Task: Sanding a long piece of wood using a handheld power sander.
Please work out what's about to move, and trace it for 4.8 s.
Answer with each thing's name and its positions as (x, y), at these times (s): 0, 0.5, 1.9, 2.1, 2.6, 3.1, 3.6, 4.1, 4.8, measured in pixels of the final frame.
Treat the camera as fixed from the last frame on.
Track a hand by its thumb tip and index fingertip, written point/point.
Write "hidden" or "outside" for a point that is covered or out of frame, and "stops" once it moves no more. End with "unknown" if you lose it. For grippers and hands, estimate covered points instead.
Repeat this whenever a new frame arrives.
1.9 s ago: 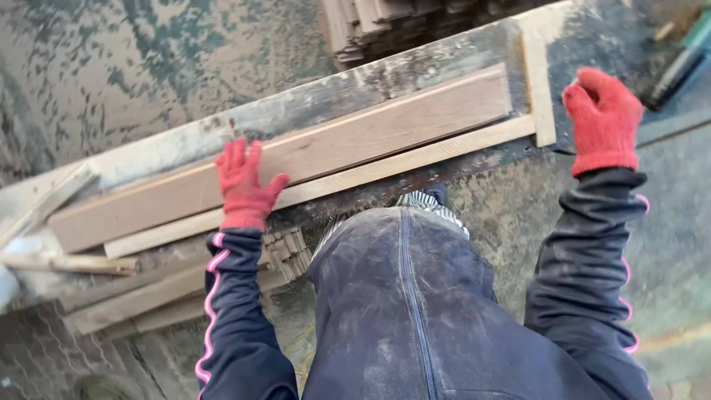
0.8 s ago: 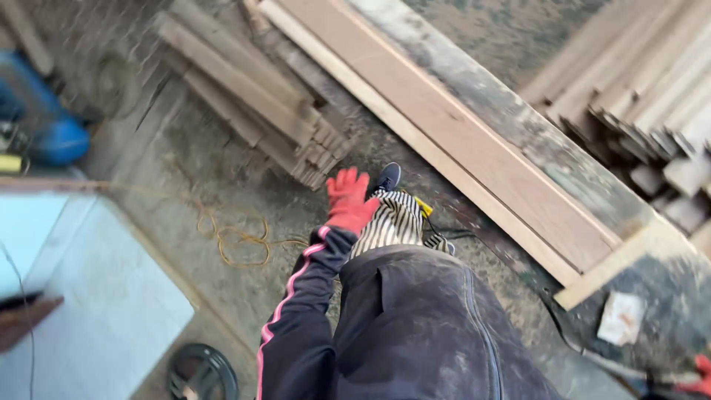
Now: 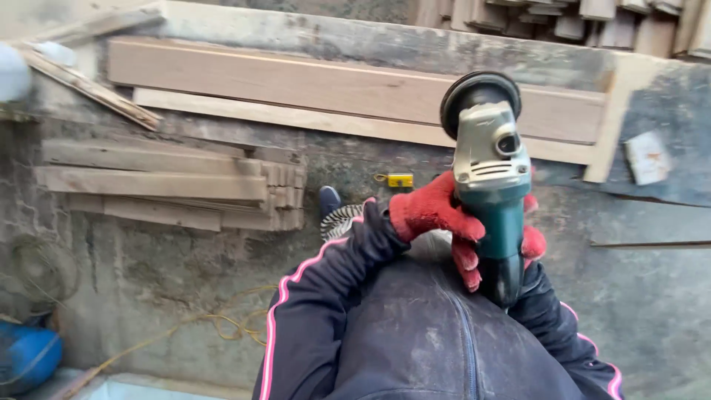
teal handheld power sander: (491, 183) (272, 183) (271, 85) (229, 63) (221, 31) (194, 12) (105, 7) (25, 12) (39, 10)
left hand: (486, 254)/(511, 198) (345, 199)/(355, 163) (378, 129)/(370, 115) (325, 101)/(319, 94) (315, 92)/(316, 85) (303, 83)/(305, 78) (240, 68)/(243, 67) (145, 47)/(155, 53) (171, 51)/(181, 53)
right hand: (525, 258)/(488, 199) (361, 252)/(361, 208) (326, 177)/(365, 143) (293, 164)/(326, 144) (277, 142)/(314, 130) (264, 120)/(290, 108) (188, 110)/(222, 92) (125, 104)/(156, 81) (146, 103)/(176, 85)

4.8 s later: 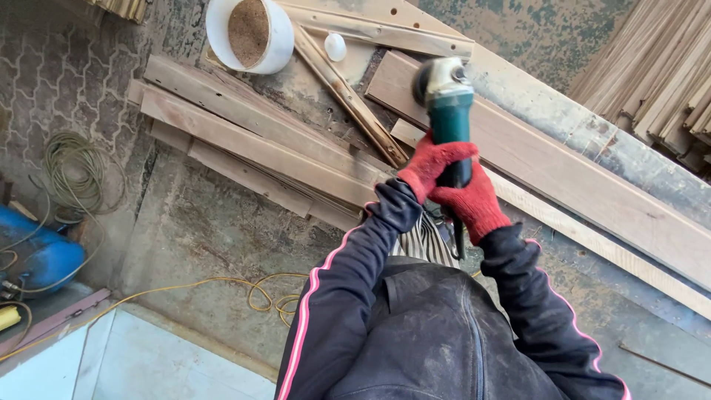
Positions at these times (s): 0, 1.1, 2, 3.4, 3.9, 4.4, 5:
teal handheld power sander: (449, 117) (557, 173) (390, 100) (580, 189) (419, 121) (580, 197) (507, 164)
left hand: (477, 149)/(460, 134) (577, 214)/(554, 190) (427, 120)/(410, 116) (601, 231)/(577, 205) (452, 142)/(433, 134) (606, 238)/(582, 212) (536, 197)/(512, 181)
right hand: (421, 193)/(449, 175) (510, 238)/(535, 233) (396, 179)/(415, 156) (529, 255)/(550, 250) (411, 200)/(434, 170) (529, 262)/(551, 253) (479, 245)/(501, 221)

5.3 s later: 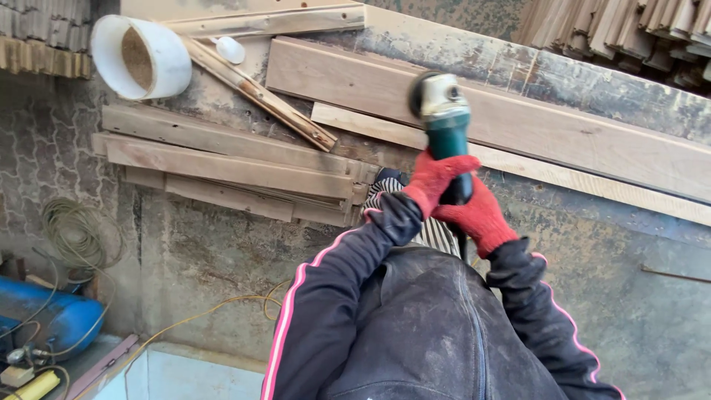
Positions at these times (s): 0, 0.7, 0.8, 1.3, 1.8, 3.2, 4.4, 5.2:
teal handheld power sander: (447, 131) (392, 111) (360, 98) (279, 71) (536, 152) (372, 105) (535, 160) (310, 97)
left hand: (479, 160)/(460, 149) (423, 136)/(408, 127) (391, 123)/(378, 116) (316, 85)/(306, 84) (558, 191)/(535, 168) (407, 128)/(395, 124) (562, 199)/(536, 177) (345, 109)/(335, 110)
right hand: (425, 217)/(447, 194) (383, 194)/(402, 174) (355, 184)/(376, 160) (291, 156)/(314, 127) (479, 223)/(502, 215) (371, 194)/(388, 170) (496, 233)/(511, 226) (317, 181)/(337, 152)

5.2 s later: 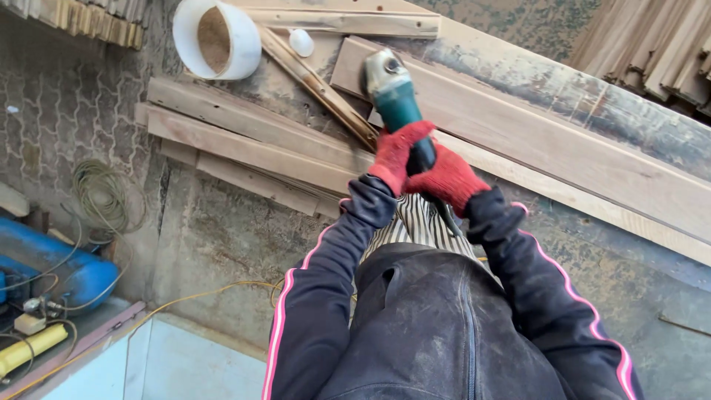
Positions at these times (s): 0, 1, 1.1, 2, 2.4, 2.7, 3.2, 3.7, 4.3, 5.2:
teal handheld power sander: (398, 107) (615, 218) (601, 212) (379, 100) (543, 164) (599, 201) (419, 90) (443, 104) (515, 148) (512, 142)
left hand: (428, 124)/(412, 122) (637, 261)/(606, 233) (625, 257)/(595, 228) (414, 116)/(398, 114) (569, 200)/(546, 184) (624, 242)/(596, 217) (450, 110)/(433, 107) (473, 127)/(456, 123) (545, 184)/(523, 167) (540, 175)/(518, 163)
right hand: (393, 189)/(411, 163) (549, 273)/(565, 273) (540, 271)/(556, 270) (382, 186)/(402, 160) (505, 240)/(519, 234) (546, 261)/(564, 256) (411, 177)/(428, 154) (434, 189)/(447, 168) (486, 223)/(501, 212) (485, 223)/(499, 212)

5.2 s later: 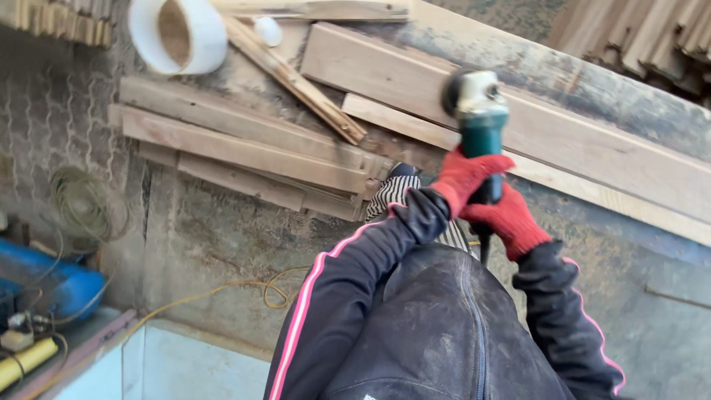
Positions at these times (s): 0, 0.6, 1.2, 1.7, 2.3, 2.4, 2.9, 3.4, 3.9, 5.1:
teal handheld power sander: (480, 130) (527, 149) (322, 55) (549, 169) (545, 167) (531, 161) (528, 156) (582, 176) (529, 169) (450, 136)
left hand: (510, 161)/(490, 150) (550, 185)/(528, 166) (359, 73)/(347, 73) (567, 213)/(551, 191) (574, 211)/(550, 188) (567, 201)/(540, 182) (556, 196)/(537, 175) (603, 221)/(577, 192) (550, 210)/(532, 190) (482, 166)/(462, 154)
right hand: (460, 215)/(475, 203) (489, 224)/(505, 216) (333, 145)/(350, 122) (497, 239)/(513, 232) (494, 242)/(513, 224) (489, 241)/(507, 221) (482, 229)/(499, 218) (516, 237)/(531, 235) (479, 239)/(498, 231) (430, 218)/(449, 199)

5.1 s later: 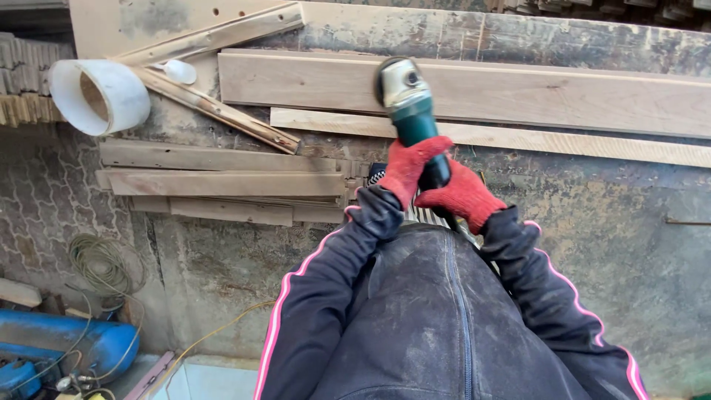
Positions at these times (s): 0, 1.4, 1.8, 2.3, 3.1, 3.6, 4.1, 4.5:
teal handheld power sander: (413, 119) (386, 107) (473, 129) (331, 123) (435, 121) (334, 109) (258, 96) (474, 130)
left hand: (452, 142)/(433, 134) (426, 123)/(411, 120) (507, 162)/(488, 145) (370, 137)/(359, 131) (460, 155)/(445, 139) (368, 123)/(361, 123) (295, 99)/(291, 103) (508, 164)/(490, 149)
right hand: (412, 206)/(430, 182) (393, 195)/(409, 173) (454, 215)/(470, 206) (348, 210)/(366, 185) (421, 211)/(438, 199) (352, 196)/(366, 177) (288, 177)/(303, 150) (456, 219)/(471, 211)

